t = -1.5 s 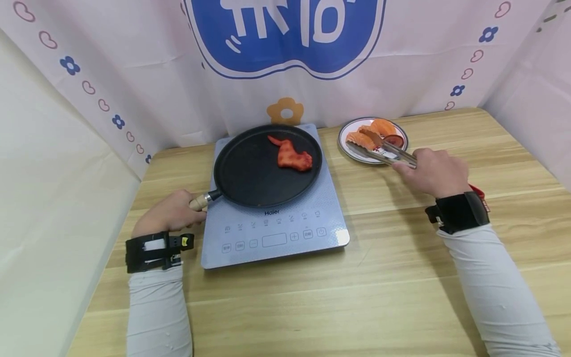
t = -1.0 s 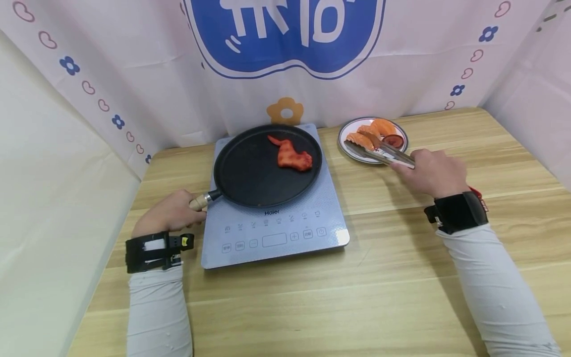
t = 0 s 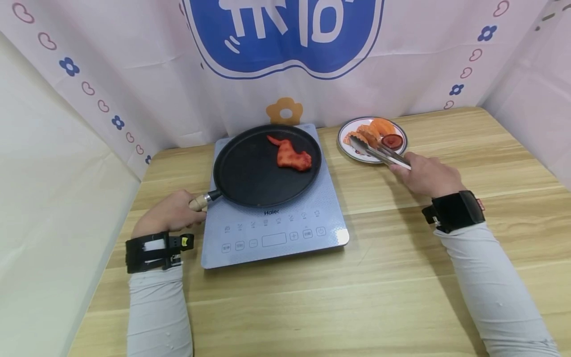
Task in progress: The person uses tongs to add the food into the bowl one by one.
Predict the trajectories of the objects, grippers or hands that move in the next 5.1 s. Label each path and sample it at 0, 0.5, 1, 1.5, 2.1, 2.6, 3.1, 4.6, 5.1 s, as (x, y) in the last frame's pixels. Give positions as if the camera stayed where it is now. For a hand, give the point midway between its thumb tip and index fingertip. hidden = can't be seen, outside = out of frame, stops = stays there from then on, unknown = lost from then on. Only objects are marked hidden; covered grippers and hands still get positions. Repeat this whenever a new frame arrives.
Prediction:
metal tongs with red handle: (398, 161) (403, 161) (406, 157) (406, 157) (406, 155) (406, 154) (406, 152) (402, 149) (400, 150)
orange salmon slice: (356, 138) (355, 139) (356, 137) (355, 137) (353, 133) (352, 132) (350, 129) (339, 125) (334, 127)
right hand: (388, 167) (396, 167) (396, 166) (397, 163) (395, 162) (394, 160) (395, 159) (390, 155) (388, 155)

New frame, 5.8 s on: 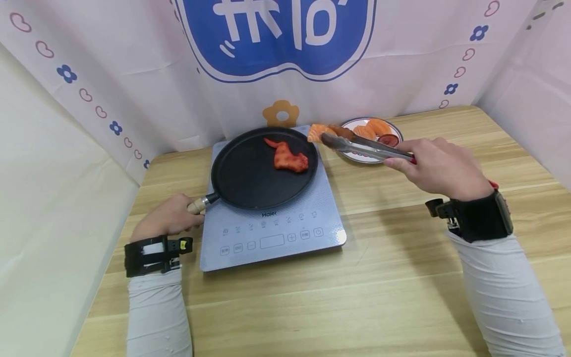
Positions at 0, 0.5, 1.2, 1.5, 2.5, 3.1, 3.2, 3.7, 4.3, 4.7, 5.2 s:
metal tongs with red handle: (389, 153) (386, 156) (381, 159) (378, 162) (370, 167) (364, 172) (363, 173) (356, 177) (348, 181) (344, 183) (341, 184)
orange salmon slice: (321, 133) (316, 138) (308, 143) (305, 145) (296, 155) (290, 163) (289, 164) (282, 168) (280, 173) (277, 176) (275, 177)
right hand: (376, 158) (375, 161) (375, 166) (374, 168) (367, 174) (362, 185) (361, 185) (353, 188) (347, 191) (342, 195) (342, 196)

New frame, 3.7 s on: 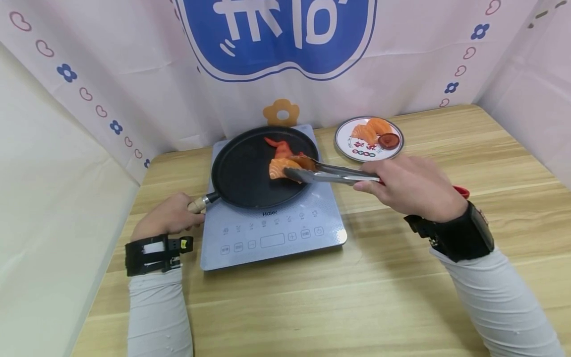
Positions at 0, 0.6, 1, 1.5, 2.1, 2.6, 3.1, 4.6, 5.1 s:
metal tongs with red handle: (356, 177) (349, 180) (344, 182) (341, 184) (340, 184) (340, 184) (345, 179) (409, 141) (416, 141)
orange salmon slice: (283, 168) (280, 172) (277, 175) stops
right hand: (354, 187) (348, 191) (343, 194) (342, 195) (342, 196) (342, 196) (345, 189) (405, 158) (411, 156)

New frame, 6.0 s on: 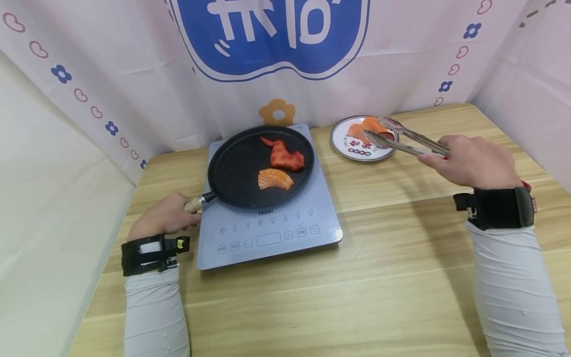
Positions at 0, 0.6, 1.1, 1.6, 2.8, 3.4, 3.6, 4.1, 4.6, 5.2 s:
metal tongs with red handle: (426, 147) (430, 150) (431, 151) (426, 155) (425, 152) (421, 151) (420, 151) (415, 150) (412, 148) (406, 148)
round dark red slice: (385, 137) (385, 137) (385, 137) (385, 137) (386, 138) (380, 137) (377, 137) (371, 135) (367, 133) (361, 132)
right hand: (422, 158) (425, 160) (426, 162) (419, 164) (416, 153) (411, 153) (410, 152) (405, 153) (399, 152) (395, 152)

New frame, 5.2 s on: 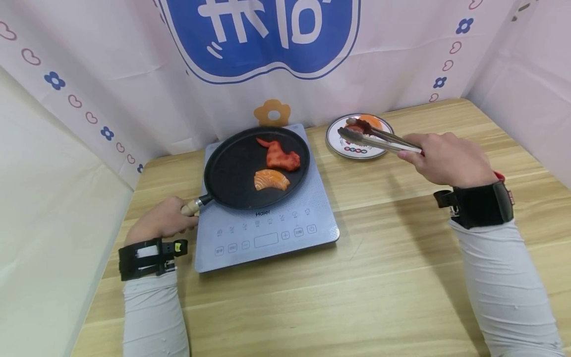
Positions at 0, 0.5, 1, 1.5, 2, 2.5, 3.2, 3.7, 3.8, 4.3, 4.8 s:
metal tongs with red handle: (401, 145) (397, 143) (391, 142) (380, 140) (370, 141) (356, 140) (334, 143) (332, 146) stops
round dark red slice: (354, 130) (350, 128) (343, 126) (333, 125) (324, 125) (311, 127) (291, 129) (292, 134) stops
right hand: (389, 149) (387, 147) (379, 146) (369, 144) (362, 145) (348, 145) (327, 146) (325, 149) stops

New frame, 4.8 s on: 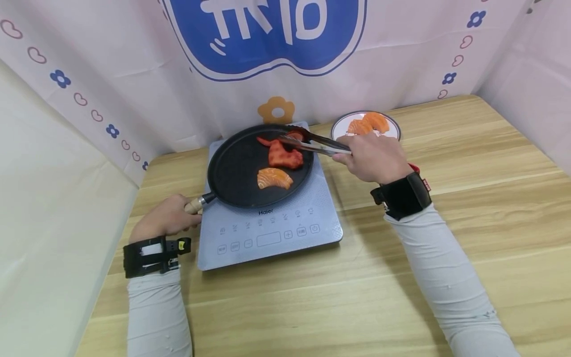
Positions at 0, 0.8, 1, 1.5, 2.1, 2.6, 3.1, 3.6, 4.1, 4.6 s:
metal tongs with red handle: (334, 147) (334, 148) (335, 148) (341, 147) (351, 142) (369, 139) (383, 136) (391, 137) (398, 138) (402, 140)
right hand: (327, 151) (327, 152) (328, 150) (333, 148) (339, 145) (358, 141) (372, 136) (380, 138) (387, 139) (391, 143)

